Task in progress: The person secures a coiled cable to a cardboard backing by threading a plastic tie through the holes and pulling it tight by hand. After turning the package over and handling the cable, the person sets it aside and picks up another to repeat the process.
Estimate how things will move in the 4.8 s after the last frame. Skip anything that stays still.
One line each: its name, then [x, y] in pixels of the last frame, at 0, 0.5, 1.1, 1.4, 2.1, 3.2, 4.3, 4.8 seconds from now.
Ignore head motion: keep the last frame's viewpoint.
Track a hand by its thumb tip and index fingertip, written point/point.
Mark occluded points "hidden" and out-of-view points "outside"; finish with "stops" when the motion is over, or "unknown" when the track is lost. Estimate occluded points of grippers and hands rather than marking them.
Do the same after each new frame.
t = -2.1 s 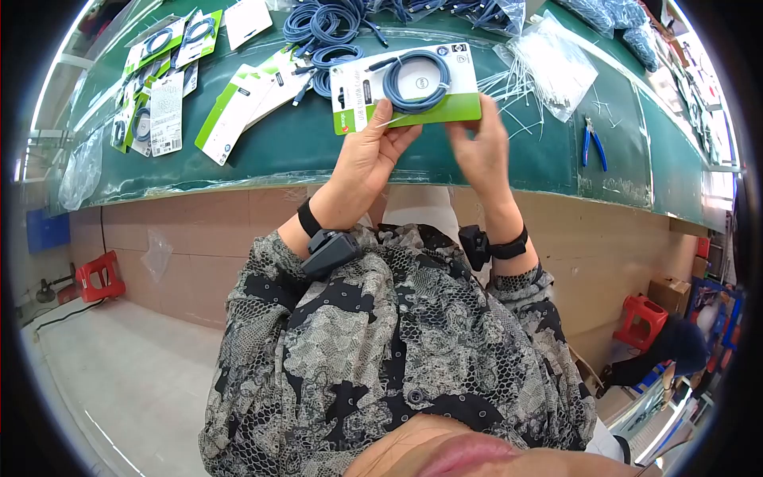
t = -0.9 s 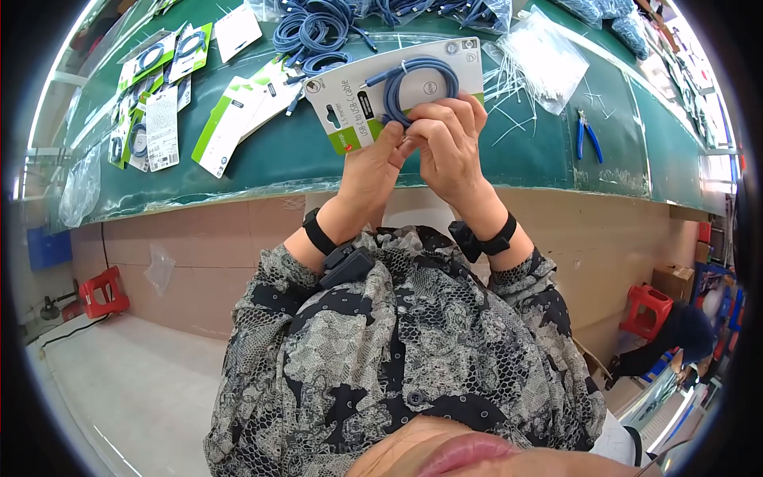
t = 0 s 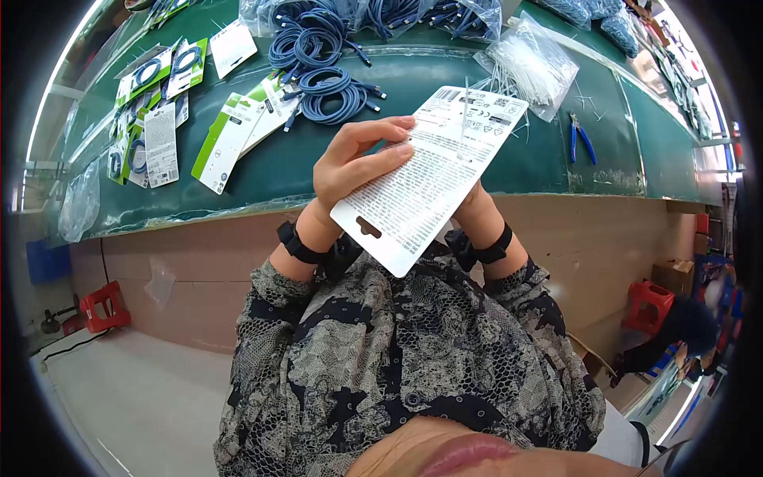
green and white card with coiled blue cable: [429, 173] [423, 169] [438, 186] [442, 192] [443, 197] [375, 103] [386, 120] [414, 123]
white plastic zip tie: [402, 127] [398, 113] [405, 125] [402, 130] hidden [406, 143] [407, 158] [404, 162]
left hand: [413, 176]/[414, 148] [415, 172]/[409, 140] [417, 176]/[422, 151] [421, 182]/[428, 156] [421, 189]/[432, 161] [376, 135]/[364, 112] [379, 153]/[374, 129] [377, 144]/[396, 136]
right hand: [411, 176]/[405, 154] [407, 203]/[399, 171] [405, 236]/[391, 204] [404, 235]/[390, 202] [411, 238]/[393, 213] [424, 144]/[423, 135] [456, 145]/[463, 140] [423, 137]/[426, 109]

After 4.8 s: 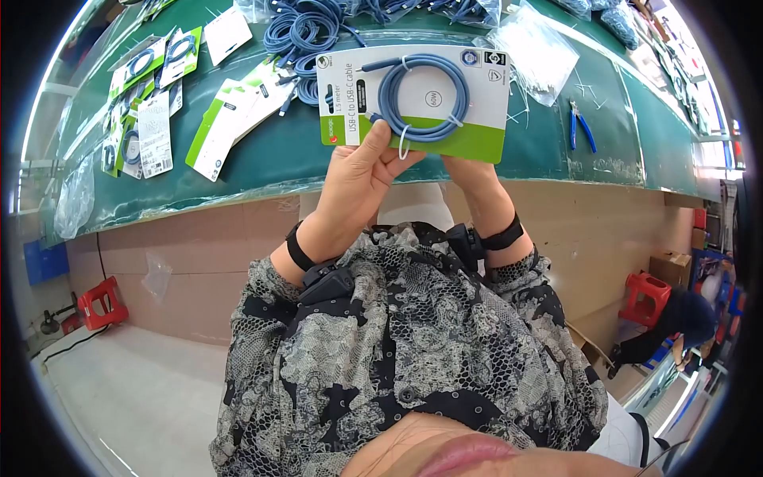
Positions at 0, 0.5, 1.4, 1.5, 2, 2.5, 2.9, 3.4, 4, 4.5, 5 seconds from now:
green and white card with coiled blue cable: [414, 103] [412, 97] [400, 108] [400, 105] [403, 114] [411, 114] [380, 87] [379, 84] [388, 92] [390, 88] [381, 87]
white plastic zip tie: [403, 143] [417, 126] [410, 132] [403, 129] [405, 141] [407, 141] [377, 115] [375, 112] [373, 110] [372, 106] [365, 99]
white plastic zip tie: hidden hidden hidden hidden hidden hidden hidden hidden hidden [500, 78] [484, 90]
left hand: [376, 124]/[396, 116] [383, 123]/[398, 111] [402, 135]/[406, 119] [397, 134]/[402, 117] [399, 146]/[403, 126] [387, 139]/[398, 126] [363, 110]/[371, 99] [391, 120]/[393, 107] [397, 125]/[396, 113] [401, 118]/[401, 106] [389, 114]/[393, 104]
right hand: [422, 118]/[426, 89] [426, 123]/[430, 100] [438, 142]/[425, 129] [454, 136]/[446, 123] [425, 142]/[426, 114] [415, 137]/[418, 104] [450, 95]/[452, 71] [418, 106]/[422, 83] [527, 95]/[534, 98] [520, 99]/[523, 101] [505, 93]/[507, 91]

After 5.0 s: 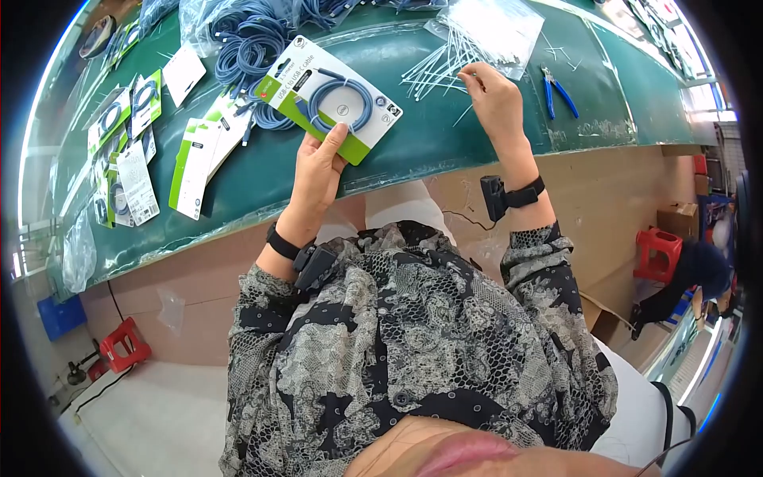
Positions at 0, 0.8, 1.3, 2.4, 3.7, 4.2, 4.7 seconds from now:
green and white card with coiled blue cable: [328, 99] [336, 106] [328, 88] [323, 88] [302, 99] [300, 98] [343, 84]
white plastic zip tie: [315, 116] [337, 111] [355, 107] [356, 106] [368, 107] [363, 107] [320, 102]
white plastic zip tie: [439, 76] [377, 117] [352, 117] [354, 115] [335, 142] [330, 145] [358, 142]
left hand: [341, 126]/[345, 113] [312, 112]/[341, 110] [317, 122]/[330, 113] [309, 116]/[326, 112] [325, 123]/[325, 133] [321, 120]/[322, 132] [333, 113]/[346, 92]
right hand: [462, 75]/[464, 72] [406, 124]/[403, 120] [382, 122]/[378, 114] [383, 120]/[379, 114] [374, 151]/[357, 132] [370, 154]/[356, 134] [391, 126]/[384, 102]

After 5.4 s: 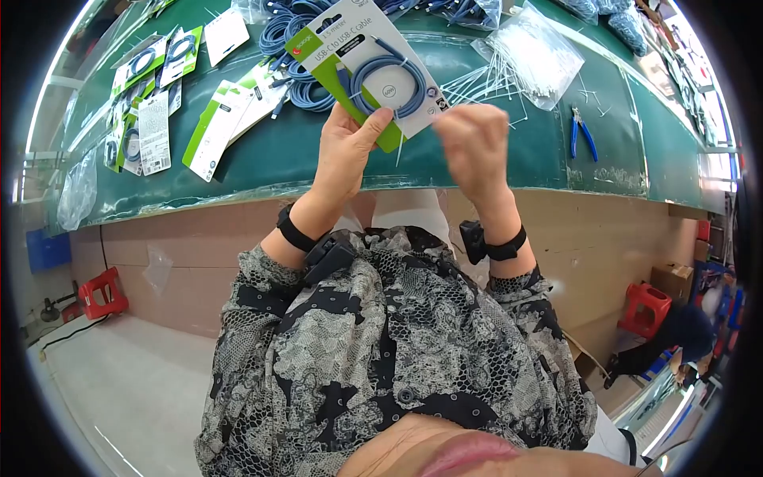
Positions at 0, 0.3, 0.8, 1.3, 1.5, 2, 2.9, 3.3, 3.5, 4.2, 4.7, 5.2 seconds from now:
green and white card with coiled blue cable: [367, 69] [377, 95] [432, 180] [440, 190] [441, 192] [445, 176] [354, 53] [372, 56] [381, 59] [406, 77] [383, 62] [461, 159]
white plastic zip tie: [355, 94] [355, 103] [354, 122] [359, 124] [359, 125] [364, 111] [346, 92] hidden hidden hidden hidden [368, 117]
white plastic zip tie: [399, 149] [418, 140] hidden hidden hidden hidden [401, 113] [403, 113] [401, 113] [399, 112] [397, 112] [393, 133]
left hand: [388, 110]/[377, 91] [389, 125]/[374, 102] [399, 151]/[383, 120] [404, 156]/[389, 121] [406, 157]/[394, 123] [396, 151]/[388, 121] [379, 107]/[363, 88] [385, 114]/[365, 93] [386, 116]/[366, 94] [386, 118]/[372, 95] [386, 117]/[368, 97] [388, 138]/[392, 120]
right hand: [451, 128]/[440, 113] [415, 135]/[407, 129] [435, 189]/[439, 170] [449, 214]/[454, 189] [448, 211]/[457, 183] [436, 188]/[445, 154] [423, 123]/[419, 114] [425, 119]/[422, 111] [425, 120]/[421, 112] [424, 119]/[419, 108] [416, 123]/[416, 117] [411, 162]/[410, 134]

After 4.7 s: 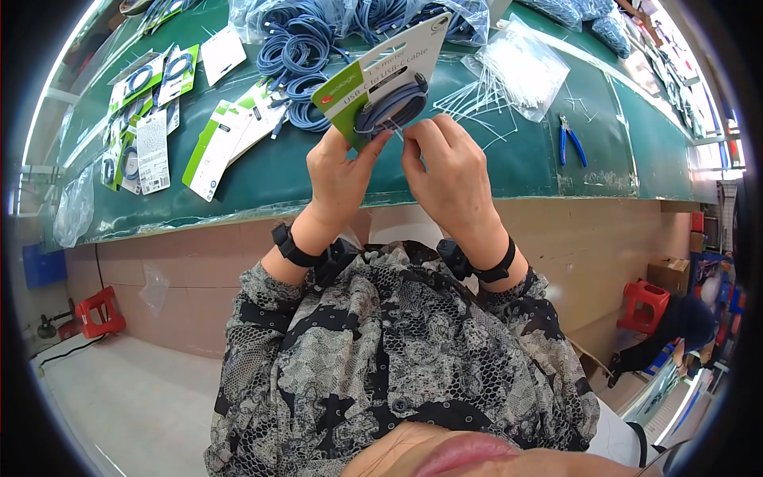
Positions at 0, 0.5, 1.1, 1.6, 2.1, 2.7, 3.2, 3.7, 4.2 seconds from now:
green and white card with coiled blue cable: [381, 83] [458, 174] [366, 103] [368, 101] [323, 115] [309, 124] [314, 119] [325, 124] [339, 133]
white plastic zip tie: hidden [370, 137] [341, 130] [338, 128] hidden hidden [293, 144] [305, 143] [320, 140]
white plastic zip tie: [397, 131] [394, 152] [391, 177] [395, 176] [407, 141] [377, 152] [348, 163] [352, 166] [353, 170]
left hand: [386, 136]/[368, 117] [389, 156]/[393, 139] [373, 157]/[365, 125] [370, 161]/[363, 121] [336, 176]/[329, 134] [322, 182]/[316, 144] [320, 166]/[319, 145] [329, 159]/[333, 143] [333, 148]/[338, 132]
right hand: [415, 141]/[415, 136] [410, 179]/[409, 152] [422, 133]/[423, 122] [410, 133]/[414, 112] [393, 151]/[396, 126] [339, 163]/[341, 123] [354, 151]/[350, 126] [343, 163]/[335, 140] [370, 128]/[390, 91]

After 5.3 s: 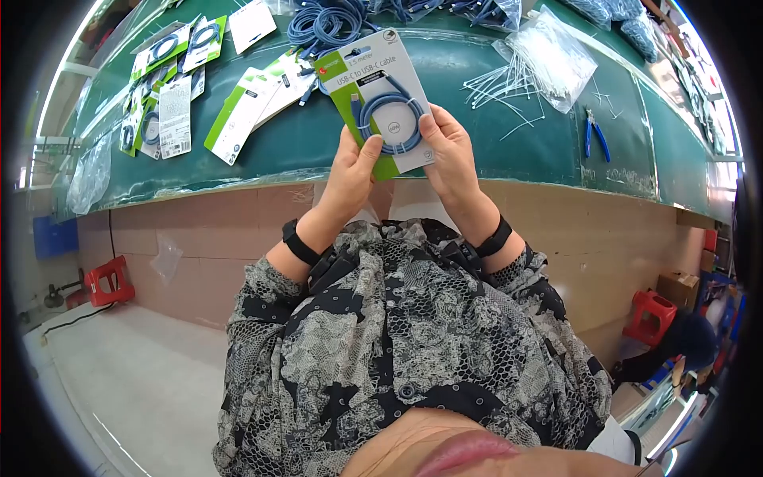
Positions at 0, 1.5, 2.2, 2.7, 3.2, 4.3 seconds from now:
green and white card with coiled blue cable: [378, 104] [368, 115] [373, 112] [369, 111] [370, 111] [127, 76]
white plastic zip tie: [364, 126] [349, 117] [353, 110] [349, 109] [355, 111] hidden
white plastic zip tie: [398, 149] [368, 148] [365, 143] [363, 140] hidden hidden
left hand: [379, 135]/[376, 115] [360, 131]/[361, 120] [387, 138]/[390, 128] [330, 126]/[331, 110] [351, 133]/[337, 106] [136, 87]/[140, 81]
right hand: [425, 114]/[408, 102] [413, 105]/[416, 90] [399, 118]/[399, 111] [382, 141]/[379, 130] [388, 142]/[376, 129] [442, 91]/[439, 85]

